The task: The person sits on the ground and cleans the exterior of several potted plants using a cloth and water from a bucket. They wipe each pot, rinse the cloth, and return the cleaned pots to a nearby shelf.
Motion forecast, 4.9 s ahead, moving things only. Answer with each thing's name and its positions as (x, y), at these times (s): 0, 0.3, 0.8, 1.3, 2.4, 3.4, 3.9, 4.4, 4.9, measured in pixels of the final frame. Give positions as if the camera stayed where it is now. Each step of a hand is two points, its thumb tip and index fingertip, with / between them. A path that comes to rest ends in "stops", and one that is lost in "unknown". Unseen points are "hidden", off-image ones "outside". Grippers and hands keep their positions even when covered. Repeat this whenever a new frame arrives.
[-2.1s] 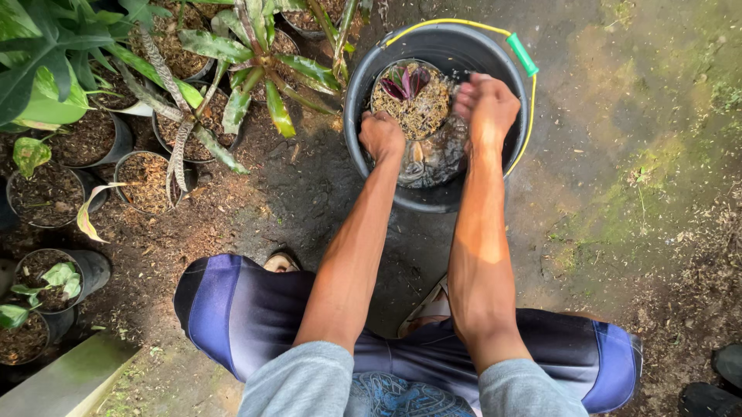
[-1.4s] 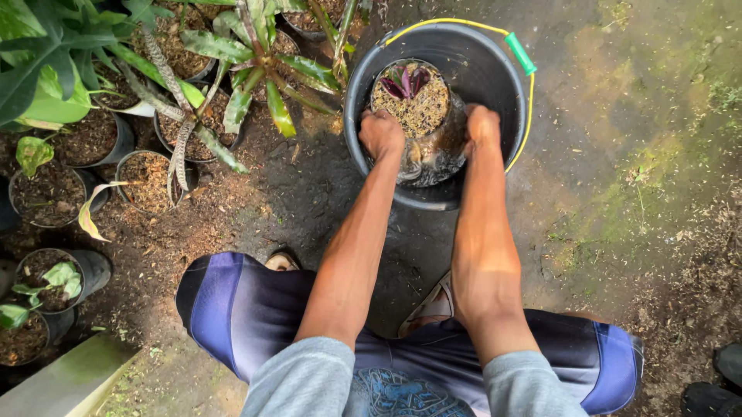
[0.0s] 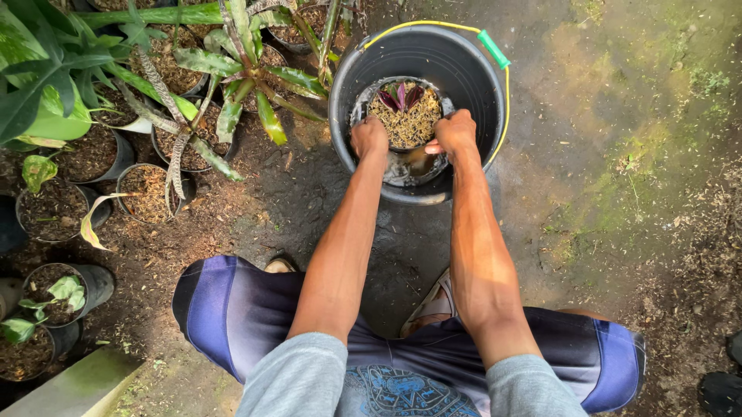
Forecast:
black pot with small purple-leaved plant: (406, 114) (419, 107) (477, 56) (464, 63) (487, 69) (448, 89) (581, 54) hidden hidden
left hand: (370, 118)/(381, 129) (367, 119)/(372, 122) (389, 117)/(386, 119) (393, 107)/(382, 90) (412, 111)/(410, 111) outside outside unknown
right hand: (441, 126)/(437, 127) (460, 115)/(458, 114) (535, 78)/(514, 67) (513, 92)/(497, 95) (545, 106)/(527, 102) (495, 99)/(484, 98) (673, 110)/(643, 90) unknown

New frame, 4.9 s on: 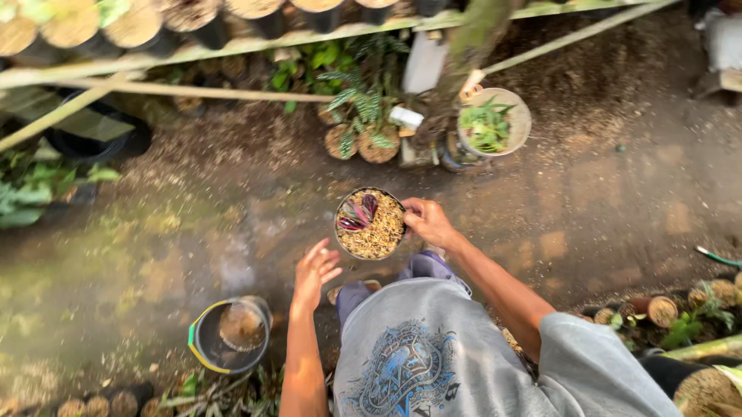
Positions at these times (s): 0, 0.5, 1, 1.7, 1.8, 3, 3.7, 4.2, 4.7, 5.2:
black pot with small purple-leaved plant: (370, 224) (523, 164) (585, 98) outside outside outside outside stops
left hand: (323, 252)/(325, 241) (494, 175)/(485, 159) (549, 105)/(543, 89) outside outside outside outside outside outside outside
right hand: (405, 215)/(395, 209) (566, 171)/(558, 162) (644, 101)/(627, 91) outside outside outside outside outside outside outside

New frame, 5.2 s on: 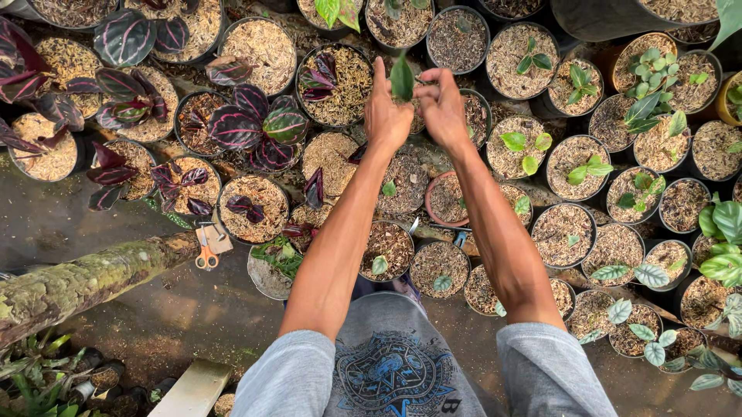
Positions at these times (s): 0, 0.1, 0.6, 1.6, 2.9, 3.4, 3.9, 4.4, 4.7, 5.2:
left hand: (406, 105)/(372, 56) (408, 109)/(383, 63) (403, 129)/(407, 111) (403, 121)/(400, 103) outside/(230, 416) (252, 362)/(246, 351) (272, 371)/(266, 367) (282, 396)/(279, 393) (289, 397)/(284, 395) (271, 393)/(265, 390)
right hand: (427, 99)/(426, 76) (428, 103)/(426, 80) (410, 91)/(410, 77) (424, 60)/(421, 65) (264, 309)/(254, 300) (258, 269)/(258, 266) (319, 87)/(317, 83) (299, 31)/(308, 38) (305, 28)/(310, 39) (307, 29)/(307, 33)

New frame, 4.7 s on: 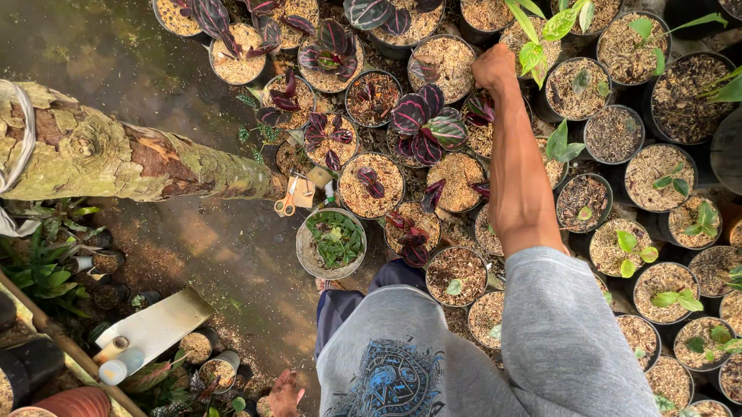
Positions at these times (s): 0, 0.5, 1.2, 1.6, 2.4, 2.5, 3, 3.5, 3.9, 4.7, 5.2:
black pot with a single dark pink-veined leaf: (443, 70) (452, 66) (458, 49) (482, 78) outside outside outside outside outside (34, 152) (31, 150)
black bucket with yellow handle and green grip: (69, 157) (69, 157) (69, 157) (69, 157) (69, 157) (69, 157) (69, 157) (69, 157) (69, 157) (75, 146) (79, 143)
left hand: (295, 366)/(288, 362) (284, 353)/(278, 348) (283, 351)/(276, 346) (270, 322)/(262, 313) (96, 414)/(140, 345) (69, 414)/(109, 351) outside outside outside (45, 165)/(62, 162) (49, 162)/(62, 157)
right hand: (482, 64)/(480, 74) (489, 67)/(485, 69) (506, 43)/(502, 51) (556, 53)/(559, 69) (175, 352)/(179, 349) (133, 352)/(140, 348) outside outside outside (96, 127)/(93, 119) (93, 145)/(90, 140)

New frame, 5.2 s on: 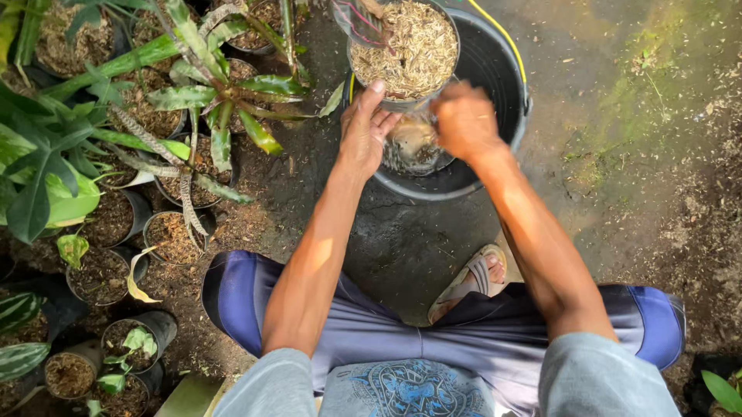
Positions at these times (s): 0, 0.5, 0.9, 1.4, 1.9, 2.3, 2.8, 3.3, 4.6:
black pot with a single dark pink-veined leaf: (403, 51) (391, 54) (388, 44) (399, 51) (399, 51) (415, 65) (427, 78) (420, 77) (438, 89)
wet grey cloth: (412, 139) (412, 148) (455, 118) (453, 87) (448, 83) (471, 76) (475, 93) (471, 99) (488, 92)
left hand: (376, 93)/(384, 83) (366, 95)/(375, 83) (369, 88)/(372, 73) (405, 103)/(368, 75) (405, 101)/(375, 82) (417, 118)/(389, 89) (418, 117)/(384, 103) (416, 118)/(391, 95) (419, 130)/(399, 89)
right hand: (441, 139)/(446, 123) (410, 140)/(407, 134) (455, 119)/(452, 89) (451, 109)/(466, 61) (464, 84)/(457, 50) (489, 85)/(475, 56) (519, 59)/(467, 46) (496, 92)/(472, 58) (536, 70)/(477, 48)

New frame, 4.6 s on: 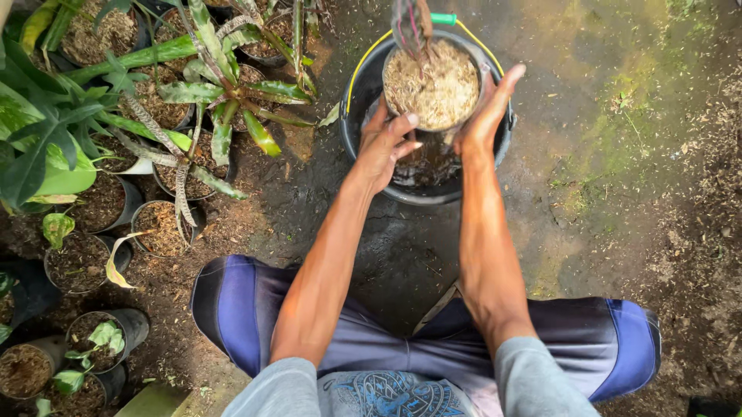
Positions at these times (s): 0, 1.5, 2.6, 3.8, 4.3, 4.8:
black pot with a single dark pink-veined leaf: (431, 85) (410, 59) (431, 57) (400, 49) (451, 79) (429, 66)
wet grey cloth: (478, 93) (455, 93) (484, 75) (440, 90) (470, 129) (475, 86)
left hand: (411, 118)/(396, 87) (392, 101)/(379, 73) (423, 91)/(385, 83) (401, 93)/(389, 79) (407, 100)/(391, 87) (416, 100)/(403, 83)
right hand: (522, 73)/(469, 56) (456, 105)/(465, 68) (493, 75)/(477, 52) (433, 106)/(449, 77) (504, 59)/(475, 50) (484, 91)/(471, 70)

